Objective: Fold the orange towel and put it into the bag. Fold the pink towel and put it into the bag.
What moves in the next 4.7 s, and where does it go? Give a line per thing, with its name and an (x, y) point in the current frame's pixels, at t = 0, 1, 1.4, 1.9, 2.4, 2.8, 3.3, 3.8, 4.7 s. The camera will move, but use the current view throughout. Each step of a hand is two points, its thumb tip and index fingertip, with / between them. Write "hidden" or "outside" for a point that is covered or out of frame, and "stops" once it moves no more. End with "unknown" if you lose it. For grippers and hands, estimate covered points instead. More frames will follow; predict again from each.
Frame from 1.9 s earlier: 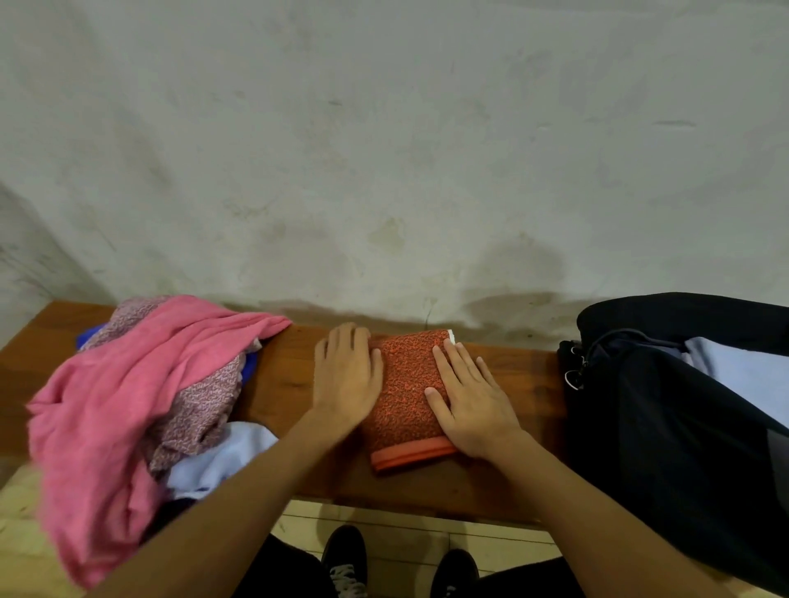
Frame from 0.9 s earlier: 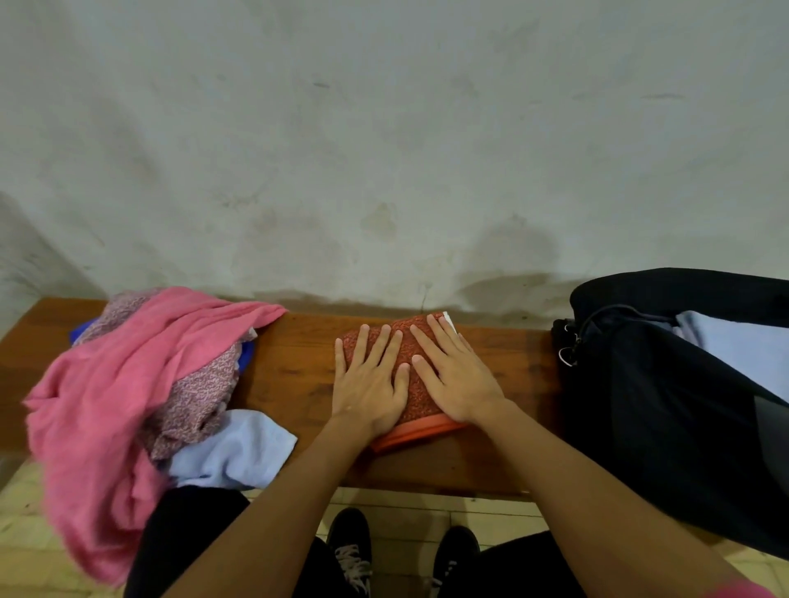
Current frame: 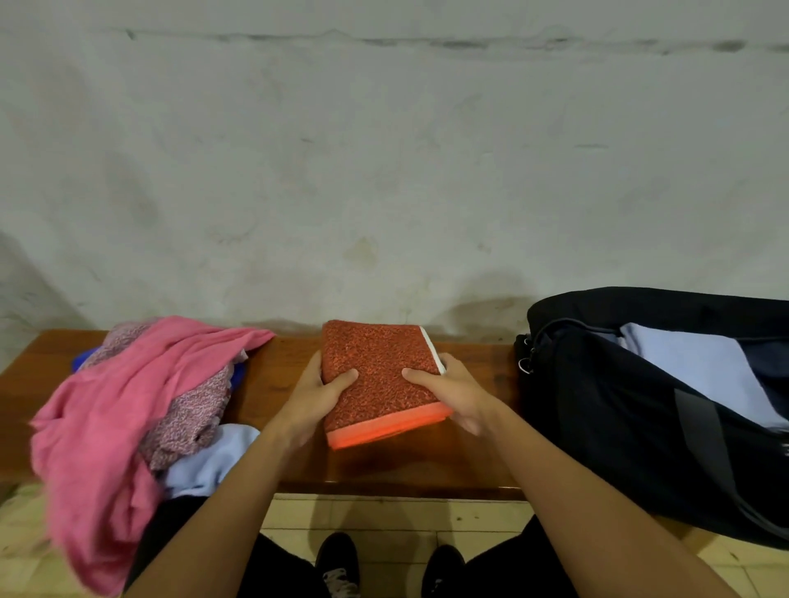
orange towel: (382, 382) (625, 320) (746, 330) (756, 340) (752, 347) (763, 346) outside (658, 384) (658, 384)
left hand: (360, 369)/(348, 345) (569, 324)/(545, 269) (665, 328)/(673, 297) (704, 372)/(672, 313) (684, 390)/(664, 340) (680, 401)/(655, 329) (684, 352)/(679, 317) (561, 273)/(564, 272) (163, 420)/(133, 367)
right hand: (401, 376)/(412, 363) (630, 322)/(620, 303) (731, 346)/(717, 327) (757, 372)/(720, 338) (743, 374)/(730, 350) (676, 372)/(700, 340) (681, 342)/(680, 321) (570, 266)/(556, 288) (236, 347)/(250, 366)

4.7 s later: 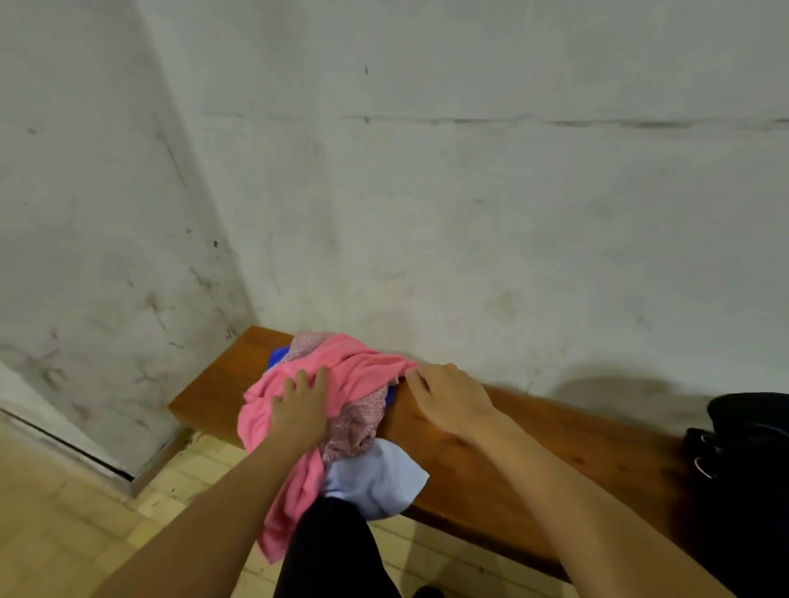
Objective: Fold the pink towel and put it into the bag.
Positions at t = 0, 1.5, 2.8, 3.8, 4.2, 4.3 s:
pink towel: (286, 438) (324, 450) (491, 382) (506, 395) (514, 412) (512, 421)
left hand: (334, 421)/(321, 370) (332, 375)/(320, 380) (435, 301)/(435, 315) (435, 321)/(440, 322) (440, 287)/(447, 287) (444, 289)/(453, 291)
right hand: (414, 373)/(421, 392) (401, 416)/(404, 424) (506, 300)/(493, 310) (603, 310)/(588, 329) (559, 400)/(580, 407) (583, 432)/(598, 437)

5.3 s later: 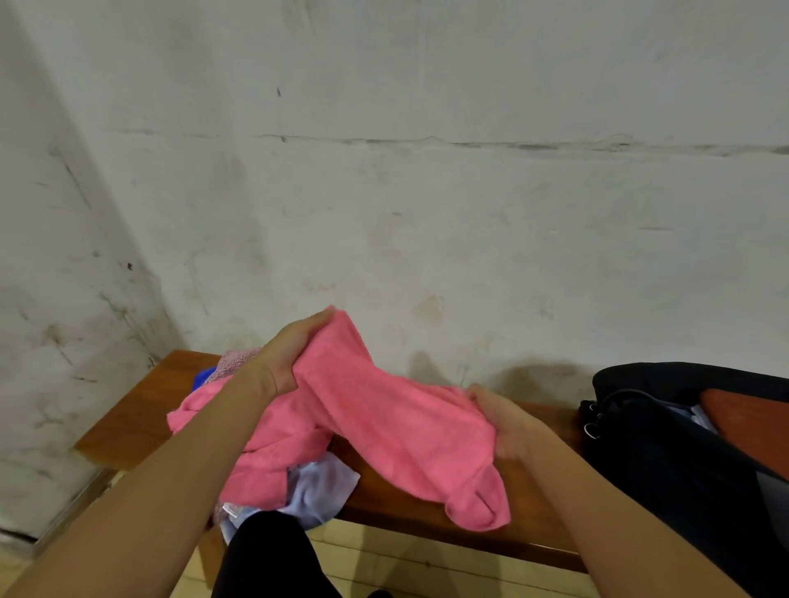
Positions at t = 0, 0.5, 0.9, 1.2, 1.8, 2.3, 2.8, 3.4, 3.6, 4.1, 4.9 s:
pink towel: (401, 422) (427, 426) (427, 424) (440, 328) (433, 364) (432, 432) (431, 497) (430, 492) (429, 481) stops
left hand: (340, 314)/(352, 331) (313, 337)/(309, 338) (332, 338)/(337, 338) (360, 224)/(355, 218) (342, 317)/(350, 318) unknown
right hand: (455, 406)/(445, 406) (485, 364)/(494, 381) (500, 350)/(503, 349) (520, 248)/(507, 249) (538, 341)/(540, 348) unknown

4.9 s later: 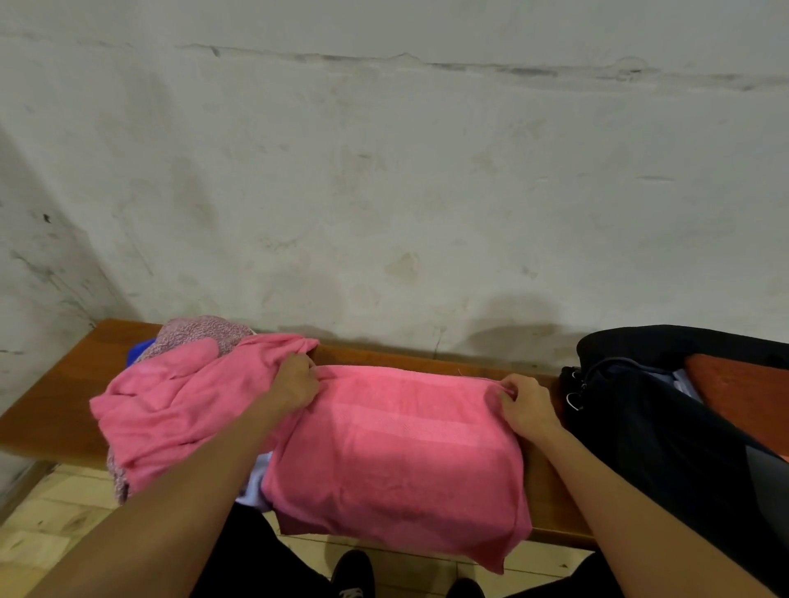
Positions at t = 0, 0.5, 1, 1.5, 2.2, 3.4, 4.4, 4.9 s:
pink towel: (401, 459) (401, 459) (402, 458) (403, 461) (403, 461) (403, 464) (424, 397) (419, 428)
left hand: (314, 375)/(315, 375) (300, 371)/(309, 370) (314, 376)/(308, 383) (320, 382)/(309, 384) (308, 383)/(302, 383) (280, 377)/(286, 373) (308, 282)/(318, 277) (308, 364)/(311, 361)
right hand: (501, 390)/(497, 393) (511, 386)/(503, 391) (496, 394)/(496, 393) (490, 395)/(493, 397) (493, 393)/(495, 390) (518, 379)/(526, 374) (557, 292)/(551, 290) (540, 367)/(540, 373)

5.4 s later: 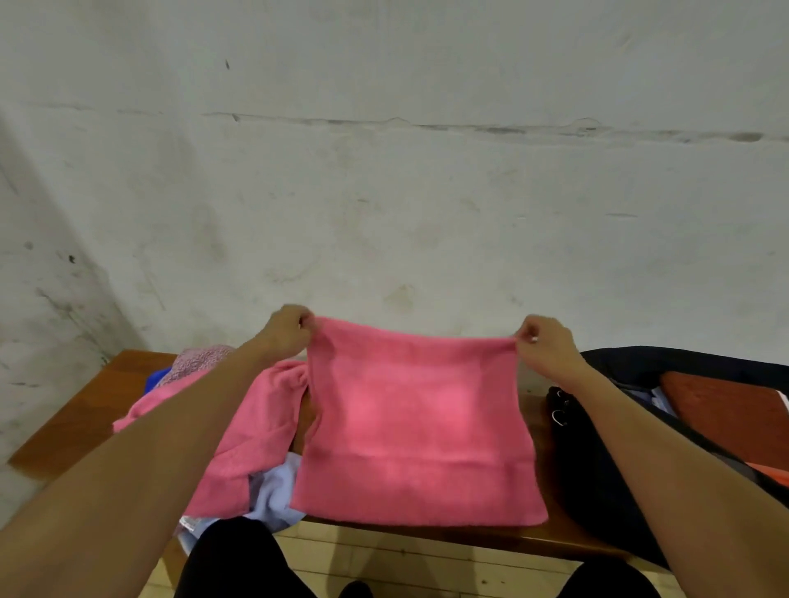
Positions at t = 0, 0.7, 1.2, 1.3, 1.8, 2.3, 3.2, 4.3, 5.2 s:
pink towel: (419, 428) (428, 328) (417, 422) (414, 435) (413, 440) (412, 423) (412, 429) (417, 415) (418, 420)
left hand: (306, 332)/(312, 337) (320, 277)/(325, 284) (308, 424)/(306, 423) (301, 442)/(301, 443) (314, 394)/(309, 406) (315, 369)/(317, 377) (324, 379)/(329, 384) (323, 363)/(324, 356) (302, 459)/(325, 457)
right hand: (524, 343)/(519, 345) (553, 286)/(551, 293) (549, 432)/(539, 428) (554, 456)/(539, 456) (524, 423)/(528, 414) (508, 380)/(506, 383) (497, 387)/(503, 394) (514, 372)/(516, 374) (530, 475)/(524, 464)

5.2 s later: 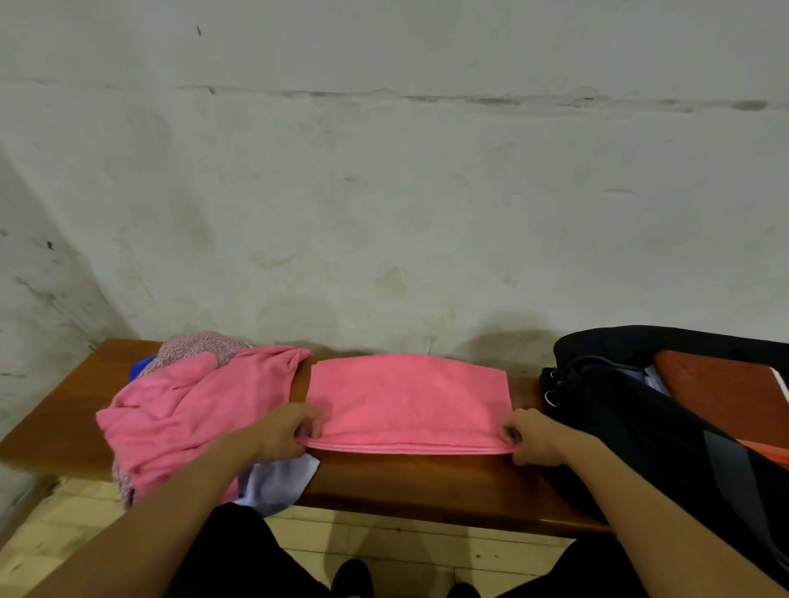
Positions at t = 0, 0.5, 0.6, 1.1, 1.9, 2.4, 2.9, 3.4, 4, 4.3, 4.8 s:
pink towel: (409, 404) (408, 415) (409, 415) (409, 418) (411, 413) (411, 413) (411, 413) (411, 413) (411, 413) (414, 414) (387, 406)
left hand: (292, 446)/(314, 443) (302, 450)/(308, 450) (301, 451)/(305, 451) (296, 455)/(303, 454) (396, 405)/(387, 390) (399, 414)/(392, 373) (412, 402)/(403, 361) (367, 391)/(352, 355) (344, 400)/(303, 375) (337, 404)/(312, 379) (311, 389)/(305, 352)
right hand: (522, 457)/(516, 446) (509, 468)/(506, 464) (514, 474)/(510, 470) (520, 478)/(511, 471) (456, 411)/(458, 399) (450, 408)/(455, 373) (423, 392)/(430, 360) (454, 395)/(463, 366) (417, 405)/(427, 372) (397, 411)/(406, 376) (384, 399)/(393, 369)

